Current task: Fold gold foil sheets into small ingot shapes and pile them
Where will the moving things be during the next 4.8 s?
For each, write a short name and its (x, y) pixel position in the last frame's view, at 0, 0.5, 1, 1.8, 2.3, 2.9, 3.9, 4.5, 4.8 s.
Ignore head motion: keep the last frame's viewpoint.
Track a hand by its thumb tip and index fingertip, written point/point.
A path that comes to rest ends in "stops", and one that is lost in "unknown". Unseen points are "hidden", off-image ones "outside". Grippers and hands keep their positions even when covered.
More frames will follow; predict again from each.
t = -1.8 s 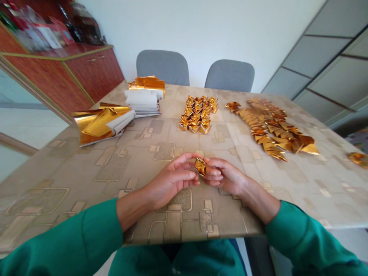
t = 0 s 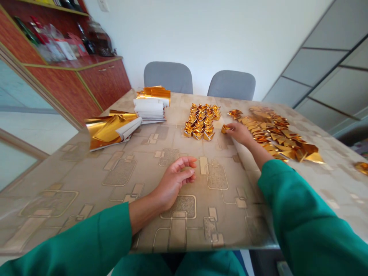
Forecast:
small folded gold foil ingot: (225, 130) (217, 120) stops
gold foil sheet with white backing: (109, 129) (109, 129) (109, 129) (108, 127) (103, 122) (200, 155) (198, 167) stops
left hand: (198, 170)/(197, 162) (194, 170)/(194, 162) (190, 160)/(192, 159) (122, 141)/(122, 147) (101, 123)/(95, 132) (192, 160)/(193, 150) (185, 172)/(190, 159) (197, 202)/(202, 176) (197, 202)/(201, 175)
right hand: (227, 130)/(225, 129) (220, 122)/(218, 119) (223, 123)/(223, 123) (204, 167)/(204, 167) (202, 169)/(202, 170) (213, 166)/(208, 148) (212, 165)/(215, 170) (210, 162)/(213, 168) (210, 162)/(215, 167)

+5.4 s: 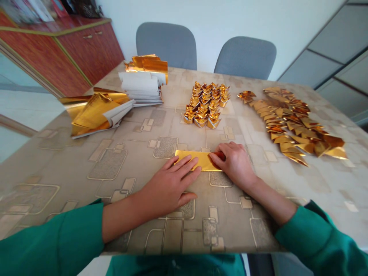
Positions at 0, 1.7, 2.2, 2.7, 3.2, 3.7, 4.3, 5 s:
left hand: (196, 198)/(203, 172) (177, 175)/(179, 172) (180, 168)/(178, 169) (170, 181)/(175, 174) (183, 175)/(182, 171) (184, 175)/(183, 170) (183, 170)/(185, 169) (183, 164)/(183, 162)
right hand: (213, 153)/(218, 157) (230, 181)/(227, 176) (190, 171)/(195, 171) (194, 175)/(195, 173) (191, 172)/(191, 168) (194, 169)/(198, 172) (195, 175)/(197, 175) (195, 167)/(200, 173)

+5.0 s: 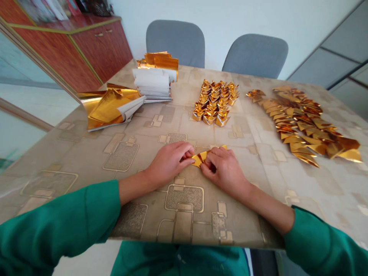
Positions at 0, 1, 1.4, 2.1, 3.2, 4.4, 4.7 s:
gold foil sheet with white backing: (202, 158) (203, 158) (203, 159) (205, 158) (211, 159) (214, 163) (215, 171)
left hand: (192, 160)/(192, 158) (192, 167)/(197, 163) (180, 168)/(190, 164) (195, 174)/(203, 169) (200, 169)/(202, 168) (197, 162)/(200, 160) (200, 161)/(205, 160)
right hand: (204, 163)/(208, 169) (206, 164)/(210, 170) (208, 166)/(210, 170) (209, 166)/(209, 165) (225, 168)/(218, 166) (236, 169)/(229, 170) (231, 187)/(225, 188)

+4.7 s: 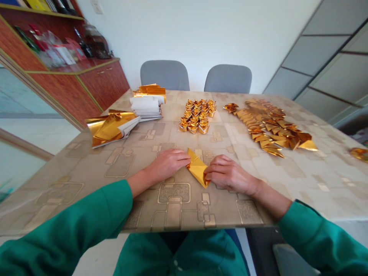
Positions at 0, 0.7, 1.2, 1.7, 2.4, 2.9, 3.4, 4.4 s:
left hand: (185, 162)/(191, 162) (192, 168)/(193, 164) (194, 168)/(194, 164) (186, 190)/(194, 186) (185, 196)/(193, 187) (185, 196)/(194, 186) (182, 195)/(192, 188) (185, 182)/(189, 186)
right hand: (210, 178)/(206, 180) (198, 177)/(197, 176) (192, 174)/(196, 175) (193, 174)/(196, 175) (193, 173)/(197, 172) (202, 185)/(197, 177) (202, 197)/(195, 180) (206, 146)/(208, 153)

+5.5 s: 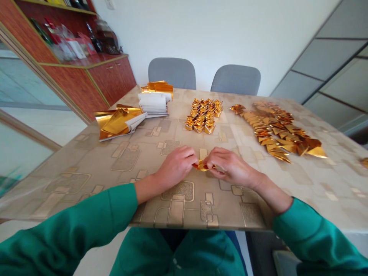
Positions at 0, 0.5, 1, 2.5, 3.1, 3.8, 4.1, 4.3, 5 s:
left hand: (195, 162)/(196, 166) (190, 176)/(195, 174) (187, 176)/(196, 172) (187, 180)/(197, 172) (188, 178)/(198, 172) (186, 179)/(196, 174) (185, 181)/(194, 175) (186, 180)/(193, 176) (194, 168)/(194, 168)
right hand: (211, 168)/(211, 172) (205, 170)/(205, 171) (201, 164)/(204, 163) (200, 163)/(202, 165) (206, 167)/(203, 162) (207, 166)/(205, 164) (205, 168)/(205, 164) (206, 167)/(205, 164) (201, 165)/(203, 165)

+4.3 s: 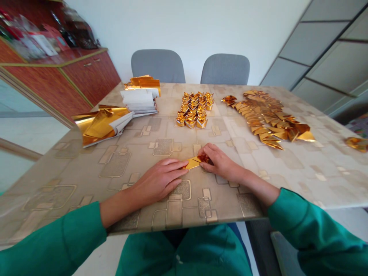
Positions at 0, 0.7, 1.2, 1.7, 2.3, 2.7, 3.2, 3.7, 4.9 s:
gold foil sheet with white backing: (194, 163) (192, 167) (194, 159) (190, 149) (188, 148) (187, 150) (186, 147) (185, 144) (196, 160)
left hand: (182, 179)/(189, 173) (189, 166)/(189, 166) (187, 158)/(188, 163) (188, 148)/(185, 152) (186, 149)/(183, 150) (187, 151)/(185, 150) (186, 150)/(185, 141) (184, 149)/(183, 139) (187, 160)/(194, 162)
right hand: (202, 163)/(200, 160) (196, 161)/(198, 161) (201, 153)/(201, 156) (193, 155)/(193, 157) (191, 156)/(194, 157) (189, 160)/(194, 163) (191, 154)/(195, 156) (187, 164)/(189, 166) (197, 162)/(193, 162)

